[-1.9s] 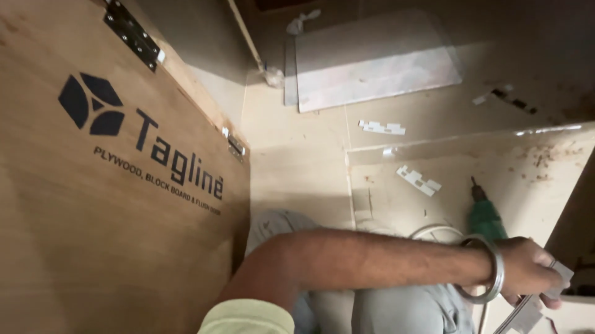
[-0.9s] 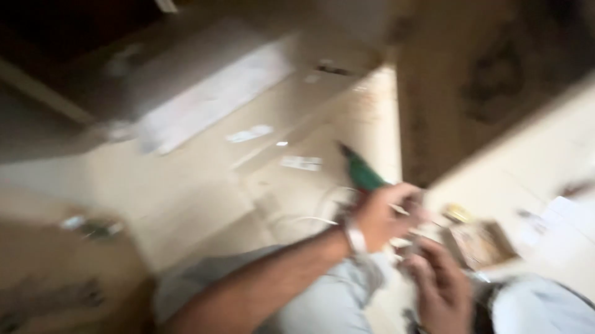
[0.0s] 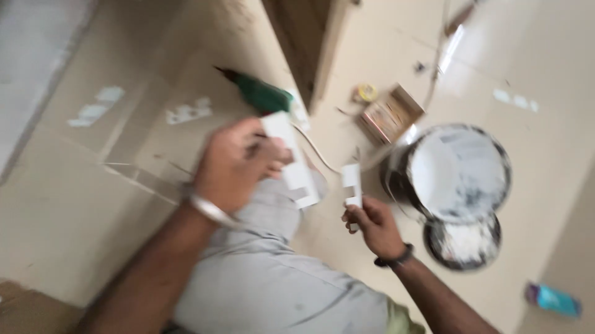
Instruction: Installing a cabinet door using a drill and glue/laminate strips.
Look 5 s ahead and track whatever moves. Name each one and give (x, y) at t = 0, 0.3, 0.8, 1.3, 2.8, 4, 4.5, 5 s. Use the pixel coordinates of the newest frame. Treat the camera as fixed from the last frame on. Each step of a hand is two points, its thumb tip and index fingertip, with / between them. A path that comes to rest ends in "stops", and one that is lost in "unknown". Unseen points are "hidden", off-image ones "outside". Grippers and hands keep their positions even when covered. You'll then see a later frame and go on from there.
white notched laminate strip stack: (290, 160) (294, 165) (323, 194) (336, 211) (336, 181) (337, 170) stops
white notched laminate strip: (351, 190) (378, 214) (367, 248) stops
left hand: (277, 140)/(281, 135) (282, 149)/(280, 150) (324, 175)/(311, 180) (315, 202)/(318, 199) (327, 187)/(321, 183) (326, 176)/(323, 181) (331, 179)/(328, 182) (329, 180)/(325, 184)
right hand: (353, 207)/(349, 208) (379, 232)/(386, 221) (324, 222)/(322, 222) (355, 209)/(351, 213) (452, 148)/(446, 140) (449, 195)/(438, 189) (369, 197)/(361, 171) (372, 191)/(361, 164)

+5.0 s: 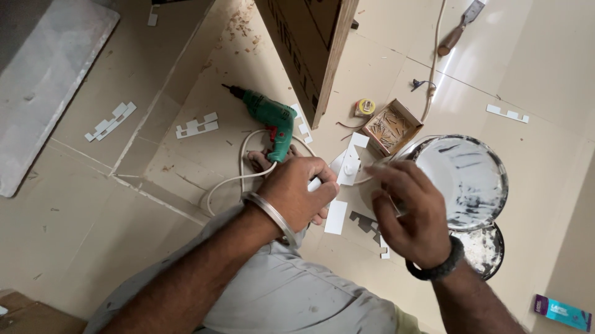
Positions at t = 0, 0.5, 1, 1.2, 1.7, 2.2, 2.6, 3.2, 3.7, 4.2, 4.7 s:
white notched laminate strip stack: (344, 181) (346, 182) (343, 175) (343, 172) (351, 183) (343, 168) (354, 172) (356, 181) (361, 181) (365, 180) (343, 177)
white laminate strip: (336, 165) (337, 166) (332, 160) (330, 158) (342, 167) (405, 177) (366, 190) (372, 163) hidden hidden hidden
left hand: (337, 187)/(332, 191) (337, 187)/(334, 191) (336, 180)/(331, 186) (333, 176)/(331, 182) (342, 190)/(338, 191) (334, 175)/(331, 177) (343, 180)/(339, 182) (347, 182)/(349, 183) (353, 188)/(353, 189) (354, 188)/(360, 196) (341, 192)/(335, 204)
right hand: (380, 195)/(368, 168) (383, 180)/(378, 144) (368, 219)/(353, 191) (353, 231)/(339, 204) (373, 175)/(380, 151) (438, 151)/(462, 134) (385, 157)/(425, 129) (382, 136)/(420, 108) (377, 133)/(419, 102) (385, 130)/(425, 105) (450, 136)/(470, 124)

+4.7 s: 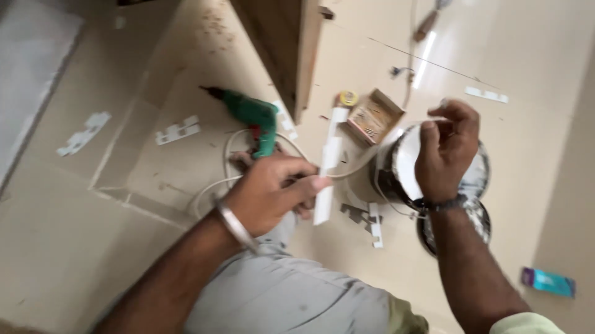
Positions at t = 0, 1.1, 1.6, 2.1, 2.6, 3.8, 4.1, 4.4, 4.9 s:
white notched laminate strip stack: (328, 167) (315, 164) (322, 172) (319, 179) (313, 174) (318, 180) (311, 164) (293, 168) (302, 171)
notched laminate strip, white with dark back: (354, 213) (354, 213) (354, 213) (354, 213) (354, 213) (354, 213) (354, 213) (357, 201) (356, 204)
left hand: (327, 181)/(323, 195) (310, 177)/(312, 186) (313, 181)/(313, 192) (314, 186)/(309, 205) (309, 181)/(309, 195) (313, 190)/(307, 207) (304, 178)/(303, 192) (294, 181)/(293, 193) (300, 185)/(300, 195)
right hand: (430, 123)/(446, 109) (418, 170)/(412, 169) (426, 164)/(421, 155) (351, 178)/(338, 140) (342, 200)/(327, 169) (337, 177)/(362, 119) (355, 167)/(369, 132) (361, 216)/(363, 186) (367, 213)/(362, 193)

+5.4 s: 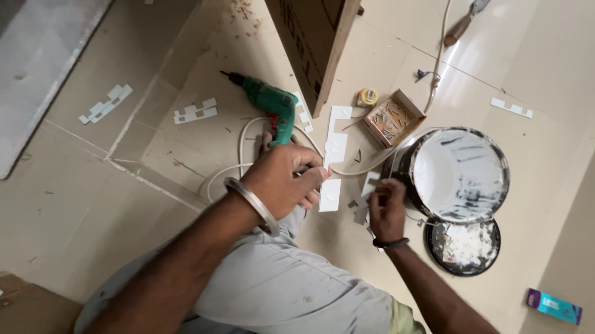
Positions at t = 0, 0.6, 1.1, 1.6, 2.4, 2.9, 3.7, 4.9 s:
white notched laminate strip stack: (333, 160) (337, 162) (342, 164) (331, 130) (345, 161) (325, 141) (333, 143) (345, 157)
notched laminate strip, white with dark back: (366, 198) (354, 176) (351, 178) hidden hidden hidden hidden hidden
left hand: (327, 171)/(326, 178) (331, 175)/(330, 183) (337, 179)/(333, 185) (330, 153)/(329, 160) (340, 175)/(335, 183) (324, 159)/(322, 167) (330, 156)/(326, 166) (343, 167)/(338, 181)
right hand: (374, 193)/(384, 181) (361, 164)/(396, 130) (357, 150)/(384, 125) (334, 187)/(379, 157) (359, 173)/(383, 117) (434, 168)/(426, 154) (412, 184)/(404, 183) (383, 165)/(390, 127)

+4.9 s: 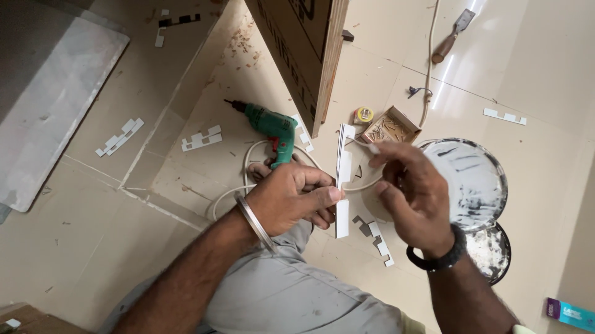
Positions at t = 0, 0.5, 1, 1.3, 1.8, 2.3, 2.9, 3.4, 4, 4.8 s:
white notched laminate strip stack: (343, 181) (344, 177) (325, 163) (311, 155) (315, 161) (324, 162) (335, 165) (337, 174) (331, 158) (327, 144)
notched laminate strip, white with dark back: (363, 225) (363, 225) (363, 225) (361, 211) (356, 212) (341, 213) (357, 213) (355, 186) (339, 162) hidden
left hand: (340, 192)/(340, 205) (336, 189)/(339, 200) (321, 174)/(327, 184) (310, 171)/(312, 180) (316, 174)/(317, 180) (326, 175)/(323, 180) (335, 179)/(332, 182) (337, 189)/(335, 193) (330, 175)/(330, 179) (328, 168)/(327, 167)
right hand: (381, 185)/(380, 149) (374, 210)/(367, 181) (375, 212)/(370, 199) (359, 228)/(372, 199) (360, 223)/(364, 205) (350, 222)/(347, 206) (360, 205)/(368, 189) (366, 162)/(385, 122) (347, 169)/(369, 144) (339, 191)/(351, 152)

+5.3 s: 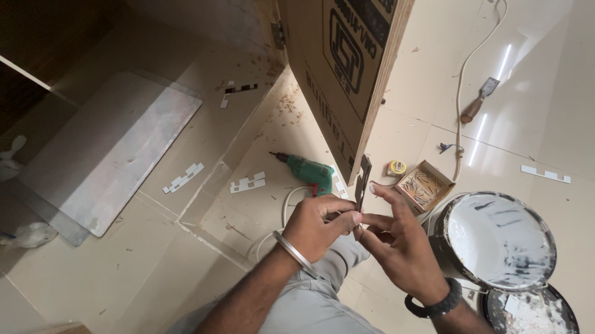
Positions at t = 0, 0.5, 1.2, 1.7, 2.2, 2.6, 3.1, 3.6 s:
white notched laminate strip stack: (361, 193) (359, 200) (358, 205) (342, 189) (341, 191) (342, 192) (337, 187) (338, 183)
left hand: (358, 216)/(359, 214) (358, 218)/(359, 217) (358, 218)/(358, 227) (346, 203)/(346, 210) (345, 203)/(345, 208) (345, 203)/(346, 210) (340, 199)/(341, 206) (341, 196)/(343, 203)
right hand: (360, 234)/(375, 189) (386, 201)/(417, 155) (394, 191)/(415, 149) (405, 243)/(406, 221) (471, 250)/(464, 233) (468, 253)/(456, 237) (471, 246)/(457, 238) (466, 233)/(458, 231)

